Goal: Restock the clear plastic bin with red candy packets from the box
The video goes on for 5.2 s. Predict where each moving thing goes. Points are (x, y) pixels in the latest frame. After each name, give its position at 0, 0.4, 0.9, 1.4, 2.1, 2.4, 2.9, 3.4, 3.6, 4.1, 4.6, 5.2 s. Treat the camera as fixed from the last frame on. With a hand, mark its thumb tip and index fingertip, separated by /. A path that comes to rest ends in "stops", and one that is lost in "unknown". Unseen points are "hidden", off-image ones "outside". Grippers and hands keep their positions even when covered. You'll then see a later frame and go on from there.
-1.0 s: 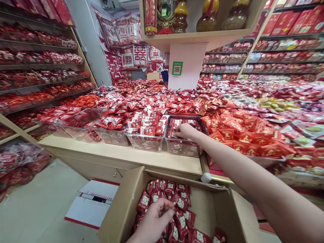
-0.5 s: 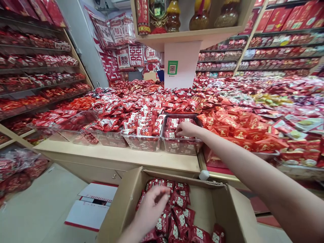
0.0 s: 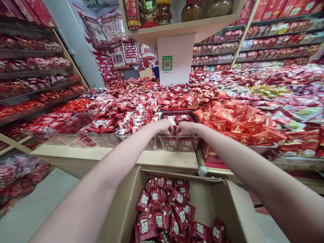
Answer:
dark red candy packet: (218, 231) (218, 231) (218, 231) (218, 231) (204, 217) (197, 210) (191, 204) (181, 201) (187, 198) (191, 188) (187, 185) (177, 128)
left hand: (170, 136)/(172, 135) (167, 137)/(170, 138) (167, 133)/(169, 131) (173, 134)/(179, 131) (171, 228)/(178, 225) (195, 222)/(187, 191) (204, 219)/(199, 196) (189, 206)/(174, 168) (193, 213)/(175, 167) (187, 190)/(181, 169) (186, 189)/(179, 176) (175, 131)/(177, 128)
right hand: (178, 137)/(177, 137) (179, 136)/(177, 136) (178, 132)/(177, 132) (190, 179)/(185, 182) outside (196, 201)/(195, 197) (201, 203)/(196, 194) (206, 219)/(195, 213) (194, 206)/(192, 192) (200, 185)/(200, 192) (190, 192)/(187, 187) (182, 130)/(180, 130)

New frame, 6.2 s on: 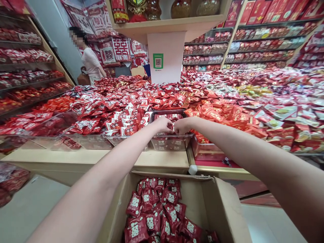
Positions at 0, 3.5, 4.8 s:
left hand: (173, 133)/(173, 127) (160, 234)/(166, 226) (160, 183)/(164, 182)
right hand: (183, 136)/(179, 138) (171, 114)/(171, 115) (176, 186)/(177, 194)

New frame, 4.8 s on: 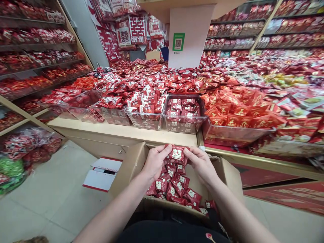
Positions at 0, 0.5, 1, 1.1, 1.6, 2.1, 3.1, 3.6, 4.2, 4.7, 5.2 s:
dark red candy packet: (177, 155) (182, 123) (182, 103) (182, 104) (182, 103) (181, 101) hidden hidden hidden hidden hidden
left hand: (173, 147)/(176, 148) (177, 117)/(181, 120) (177, 106)/(176, 104) (174, 108)/(175, 107) (173, 110)/(176, 107) (179, 103)/(178, 102) unknown
right hand: (186, 151)/(185, 159) (183, 128)/(184, 124) (188, 108)/(186, 106) (188, 107)/(186, 105) (187, 106)/(186, 104) (186, 97)/(185, 98) (185, 95)/(183, 96) unknown

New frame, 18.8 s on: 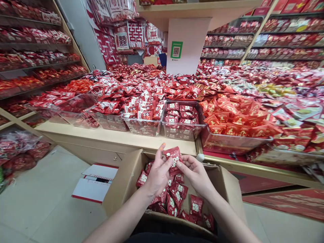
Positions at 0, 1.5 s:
left hand: (173, 159)/(166, 144) (134, 171)/(131, 169)
right hand: (178, 164)/(177, 161) (187, 106)/(188, 105)

